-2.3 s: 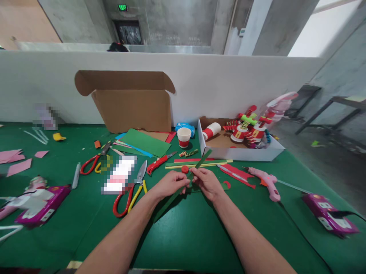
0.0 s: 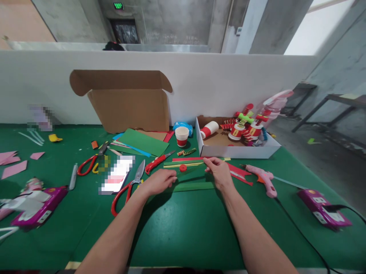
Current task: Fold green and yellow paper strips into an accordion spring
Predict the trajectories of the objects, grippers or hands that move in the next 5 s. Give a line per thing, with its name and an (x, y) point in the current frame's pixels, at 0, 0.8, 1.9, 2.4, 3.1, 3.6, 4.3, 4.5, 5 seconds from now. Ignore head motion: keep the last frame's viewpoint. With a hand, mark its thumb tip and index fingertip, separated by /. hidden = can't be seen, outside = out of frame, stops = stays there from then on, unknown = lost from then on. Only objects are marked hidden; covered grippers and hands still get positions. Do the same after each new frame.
narrow folded green paper strip: (181, 172) (186, 174) (184, 176) (170, 166) (170, 147) (171, 144) (162, 151) (163, 152) (165, 161)
left hand: (177, 179)/(172, 185) (188, 179)/(182, 185) (185, 180)/(179, 188) (163, 164)/(168, 166) (185, 164)/(186, 170) (186, 167)/(183, 173) (187, 169)/(184, 172) (187, 170)/(184, 174) (181, 164)/(177, 169)
right hand: (202, 158)/(205, 163) (183, 172)/(187, 179) (193, 163)/(198, 171) (190, 172)/(194, 173) (182, 173)/(184, 176) (179, 175)/(182, 177) (182, 173)/(183, 174) (183, 173)/(184, 174) (183, 174)/(185, 171)

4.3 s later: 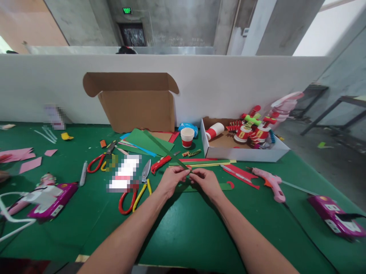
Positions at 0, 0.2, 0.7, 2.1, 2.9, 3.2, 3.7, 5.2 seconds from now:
narrow folded green paper strip: (168, 151) (169, 153) (171, 162) (174, 164) (178, 161) (180, 162) (185, 167) (185, 175)
left hand: (193, 170)/(190, 173) (193, 171)/(189, 175) (187, 165)/(182, 169) (188, 167)/(182, 171) (191, 167)/(187, 172) (188, 166)/(183, 170) (185, 162)/(181, 166) (186, 166)/(180, 168)
right hand: (188, 174)/(189, 175) (188, 174)/(189, 175) (188, 175)/(191, 172) (189, 173)/(189, 173) (190, 174)/(188, 173) (192, 175)/(192, 182) (190, 176)/(189, 176) (190, 175)/(189, 181)

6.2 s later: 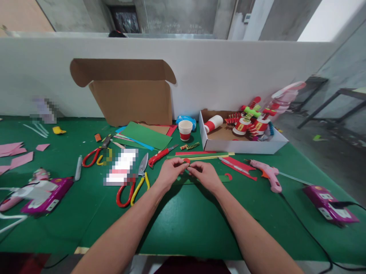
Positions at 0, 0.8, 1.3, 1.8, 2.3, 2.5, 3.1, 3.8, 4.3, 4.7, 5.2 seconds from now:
narrow folded green paper strip: (186, 167) (179, 157) (179, 155) (175, 151) (176, 150) (178, 150) (198, 138) (220, 155) (221, 153) (218, 152) (205, 152)
left hand: (192, 163)/(186, 166) (163, 145)/(158, 150) (151, 142)/(144, 146) (146, 142)/(140, 146) (147, 142)/(140, 146) (147, 141)/(142, 146) (177, 153)/(172, 154) (190, 165)/(184, 167) (184, 165)/(178, 166) (182, 164)/(179, 168) (194, 177)/(188, 182)
right hand: (187, 168)/(187, 172) (194, 167)/(196, 172) (203, 163)/(204, 169) (206, 159)/(207, 162) (209, 152)/(210, 154) (212, 151)/(212, 154) (194, 158)/(192, 152) (191, 161)/(194, 171) (199, 155)/(200, 165) (204, 152)/(204, 159) (188, 164)/(192, 173)

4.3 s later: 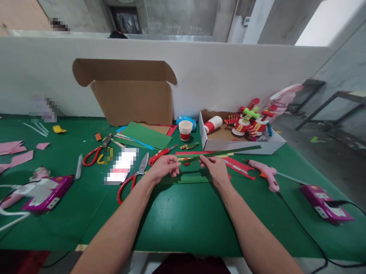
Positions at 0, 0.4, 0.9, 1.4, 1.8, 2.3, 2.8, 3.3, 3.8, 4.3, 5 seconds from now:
narrow folded green paper strip: (220, 153) (217, 151) (205, 152) (208, 153) (213, 151) (210, 153) (197, 156) (197, 162) (197, 164) (196, 161) (210, 155)
left hand: (184, 164)/(178, 165) (182, 163)/(179, 167) (194, 176)/(188, 181) (190, 172)/(187, 181) (185, 172)/(183, 181) (175, 154)/(176, 162) (192, 173)/(186, 177) (189, 177)/(184, 182) (185, 182)/(182, 185) (185, 178)/(183, 181) (186, 172)/(182, 176)
right hand: (199, 154)/(200, 164) (204, 151)/(203, 159) (188, 163)/(192, 172) (186, 166)/(190, 174) (199, 155)/(202, 164) (201, 155)/(204, 164) (187, 168)/(189, 171) (197, 158)/(200, 164) (223, 147)/(225, 153) (226, 141)/(215, 150) (198, 156)/(199, 164)

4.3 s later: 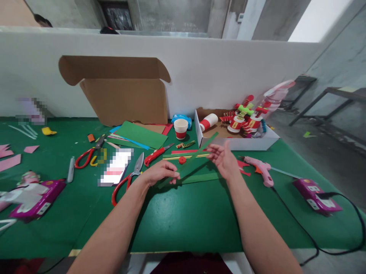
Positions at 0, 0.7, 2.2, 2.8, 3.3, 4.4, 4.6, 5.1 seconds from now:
narrow folded green paper strip: (191, 159) (205, 153) (192, 166) stops
wide green paper strip: (189, 179) (189, 179) (189, 179) (189, 179) (194, 180) (194, 191) (191, 189) (188, 190)
left hand: (181, 176)/(179, 180) (182, 171)/(179, 175) (176, 177)/(181, 169) (163, 180)/(170, 168) (162, 183)/(171, 170) (175, 193)/(178, 194) (175, 192)/(177, 195) (173, 191)/(173, 196)
right hand: (221, 138)/(211, 147) (193, 154)/(195, 162) (185, 180)/(182, 168) (175, 184)/(175, 168) (207, 176)/(209, 165) (202, 188)/(197, 187) (196, 192)/(193, 188) (195, 190)/(196, 193)

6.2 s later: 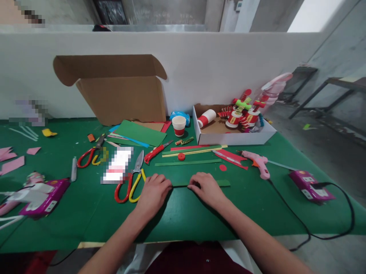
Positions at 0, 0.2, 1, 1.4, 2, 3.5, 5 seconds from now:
wide green paper strip: (185, 183) (184, 184) (183, 184) (184, 183) (183, 184) (197, 184) (194, 184)
left hand: (170, 185)/(170, 188) (168, 182)/(167, 187) (168, 181)/(164, 184) (165, 181)/(164, 182) (167, 197)/(180, 185) (184, 196)/(195, 185) (186, 181)/(183, 184)
right hand: (188, 186)/(190, 188) (186, 184)/(190, 186) (187, 183)/(190, 184) (187, 183)/(191, 184) (187, 183)/(190, 183) (217, 180)/(220, 184) (200, 182)/(203, 185)

